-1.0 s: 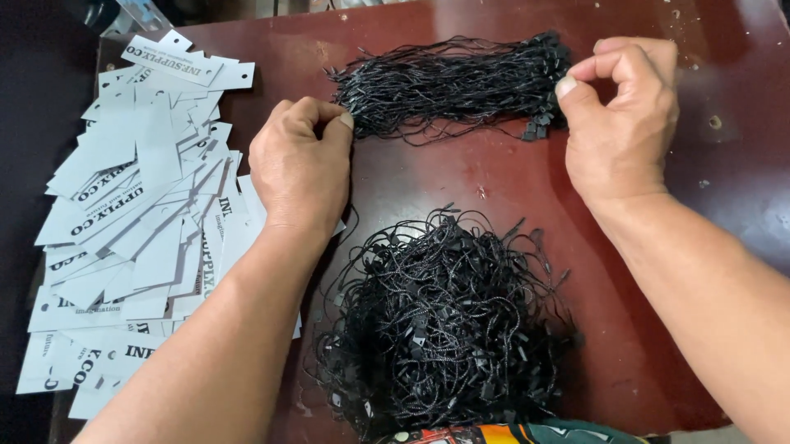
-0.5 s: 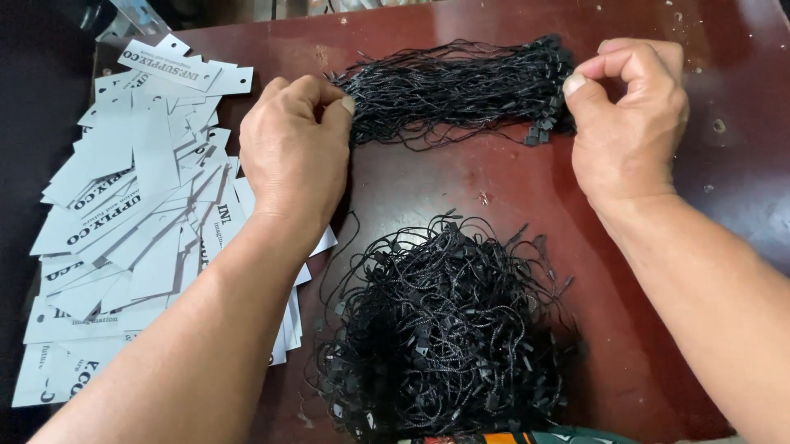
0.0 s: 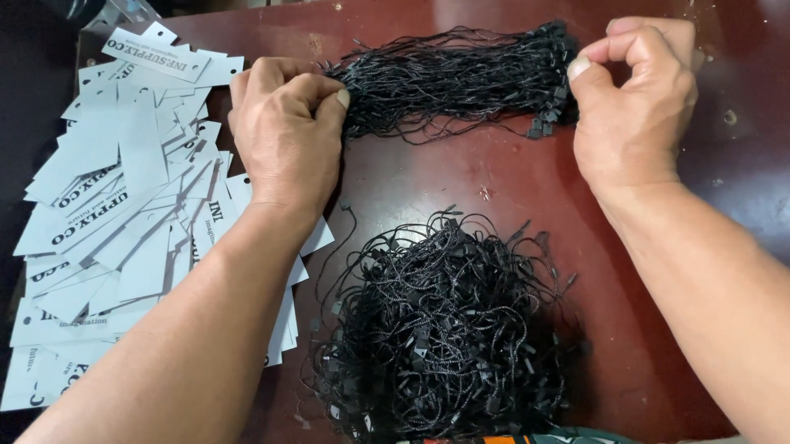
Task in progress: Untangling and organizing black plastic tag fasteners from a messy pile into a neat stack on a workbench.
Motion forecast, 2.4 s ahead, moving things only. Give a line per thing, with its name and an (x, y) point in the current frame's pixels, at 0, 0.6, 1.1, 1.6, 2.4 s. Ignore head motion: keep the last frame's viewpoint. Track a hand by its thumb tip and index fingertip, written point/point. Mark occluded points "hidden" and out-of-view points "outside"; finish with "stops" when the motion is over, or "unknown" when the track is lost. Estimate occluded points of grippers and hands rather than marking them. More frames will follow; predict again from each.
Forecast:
left hand: (344, 91)/(343, 92) (343, 96)/(342, 96) (331, 100)/(340, 98) (325, 117)/(300, 88) (450, 314)/(442, 312)
right hand: (586, 62)/(590, 64) (584, 65)/(584, 67) (593, 64)/(589, 67) (559, 220)/(554, 218) (532, 295)/(535, 296)

